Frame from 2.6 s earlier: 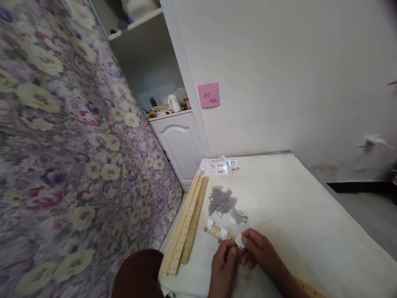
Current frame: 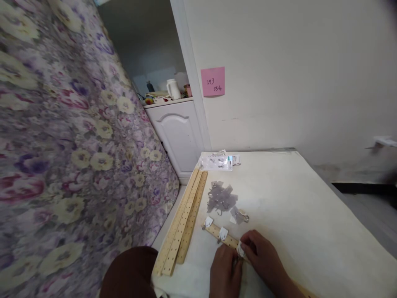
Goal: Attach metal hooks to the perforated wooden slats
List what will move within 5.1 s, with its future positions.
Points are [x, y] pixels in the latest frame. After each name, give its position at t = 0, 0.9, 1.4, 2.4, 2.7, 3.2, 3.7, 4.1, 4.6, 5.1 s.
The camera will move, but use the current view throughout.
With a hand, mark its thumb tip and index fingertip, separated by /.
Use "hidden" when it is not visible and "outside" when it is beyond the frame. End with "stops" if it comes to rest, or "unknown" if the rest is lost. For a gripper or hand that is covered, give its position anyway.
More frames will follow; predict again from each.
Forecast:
left hand: [238, 259]/[241, 259] [239, 259]/[242, 258] [241, 260]/[244, 257] [238, 262]/[241, 262] [238, 261]/[242, 257] [238, 263]/[241, 262] [236, 266]/[239, 265] stops
right hand: [246, 245]/[244, 247] [245, 248]/[243, 246] [244, 250]/[244, 247] [243, 244]/[242, 242] [241, 244]/[242, 241] [240, 244]/[241, 239] [241, 241]/[242, 239] [241, 244]/[243, 240] [241, 243]/[242, 241] [250, 232]/[248, 234]

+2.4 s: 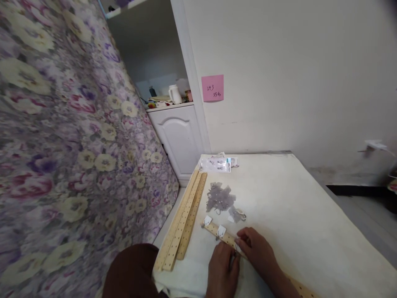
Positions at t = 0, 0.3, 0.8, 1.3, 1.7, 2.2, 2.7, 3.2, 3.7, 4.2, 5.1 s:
metal hook with white plate: hidden hidden hidden hidden hidden hidden hidden hidden [239, 215] [236, 213] [249, 220]
metal hook with grey plate: [233, 212] [233, 212] [233, 212] [233, 212] [233, 212] [233, 212] [233, 212] [232, 210] [239, 203] [242, 200] [242, 200]
right hand: [240, 240]/[239, 239] [238, 241]/[239, 238] [237, 241]/[239, 237] [238, 238]/[239, 237] [239, 241]/[240, 237] [238, 240]/[239, 238] [247, 230]/[245, 232] [235, 213]/[234, 210] [241, 199]/[240, 203] [241, 214]/[241, 211] [253, 217]/[252, 219]

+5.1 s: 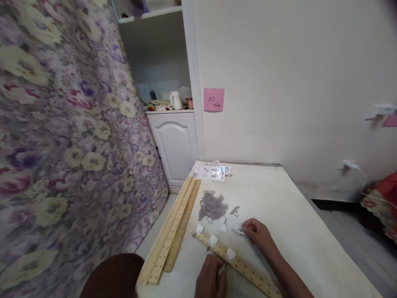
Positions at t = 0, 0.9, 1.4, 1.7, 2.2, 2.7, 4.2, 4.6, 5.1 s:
metal hook with white plate: [241, 230] [251, 241] [259, 246] [263, 246] [262, 241] [255, 240] [259, 239] [262, 242] [265, 240]
metal hook with white plate: [239, 232] [249, 242] [258, 249] [262, 249] [261, 245] [251, 242] [254, 241] stops
left hand: [226, 269]/[225, 273] [225, 267]/[226, 273] [226, 267]/[227, 273] [226, 268]/[228, 273] [250, 258]/[251, 242] [258, 244]/[259, 244] [253, 241]/[258, 243] [254, 244]/[257, 239] [260, 246]/[257, 241]
right hand: [245, 227]/[244, 229] [257, 238]/[257, 244] [265, 238]/[260, 238] [267, 240]/[262, 241] [262, 233]/[260, 235] [260, 233]/[256, 231] [259, 231]/[259, 239] [262, 232]/[263, 241] [266, 231]/[264, 239]

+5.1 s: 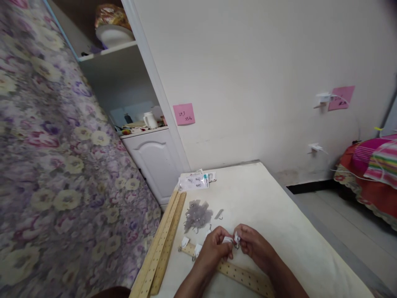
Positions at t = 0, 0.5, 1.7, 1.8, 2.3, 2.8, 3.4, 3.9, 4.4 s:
metal hook with white plate: [236, 238] [234, 239] [236, 242] [236, 242] [238, 229] [241, 224] [230, 236] [227, 237] [224, 245]
metal hook with white plate: [228, 240] [227, 235] [233, 245] [233, 244] [236, 242] [241, 237] stops
left hand: [233, 246]/[231, 242] [234, 240]/[231, 241] [237, 236]/[235, 237] [237, 236]/[235, 238] [236, 235]/[235, 238] [228, 229]/[228, 222] [226, 239]/[226, 236] [222, 236]/[222, 238] [222, 247]/[227, 247]
right hand: [236, 230]/[238, 238] [237, 233]/[236, 237] [239, 236]/[237, 240] [239, 234]/[237, 239] [242, 224]/[241, 226] [244, 221]/[244, 225] [232, 231]/[234, 236] [230, 234]/[231, 236] [225, 246]/[223, 240]

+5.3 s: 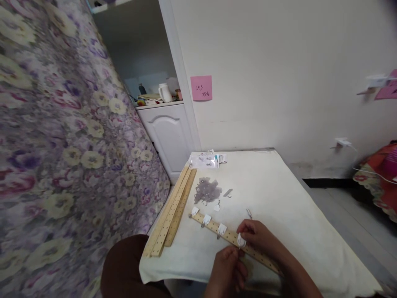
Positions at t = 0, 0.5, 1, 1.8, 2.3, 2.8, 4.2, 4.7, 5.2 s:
left hand: [241, 247]/[242, 256] [242, 251]/[243, 254] [243, 254]/[244, 255] [246, 249]/[247, 257] [243, 253]/[247, 262] [241, 253]/[241, 252] [240, 252]/[241, 253] [240, 256]/[241, 256] [237, 262]/[237, 261]
right hand: [244, 237]/[239, 235] [244, 237]/[239, 236] [244, 237]/[239, 237] [244, 237]/[239, 236] [244, 236]/[238, 236] [245, 237]/[239, 236] [242, 240]/[239, 236] [245, 233]/[242, 230] [255, 223]/[246, 216]

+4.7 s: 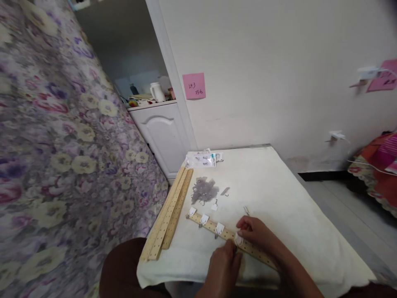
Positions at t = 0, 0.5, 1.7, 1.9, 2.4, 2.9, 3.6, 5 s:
metal hook with white plate: [246, 210] hidden [251, 225] [257, 226] [255, 228] [253, 228] [247, 231] [254, 224]
left hand: [237, 255]/[238, 255] [235, 261]/[235, 260] [253, 280]/[252, 278] [254, 280]/[252, 280] [243, 258]/[242, 264] [241, 254]/[239, 262] [238, 250]/[238, 257] [236, 256]/[236, 262]
right hand: [242, 232]/[240, 229] [253, 220]/[243, 214] [251, 226]/[247, 217] [256, 228]/[253, 222] [254, 226]/[252, 224] [251, 223]/[247, 223] [240, 237]/[239, 233] [253, 219]/[249, 219]

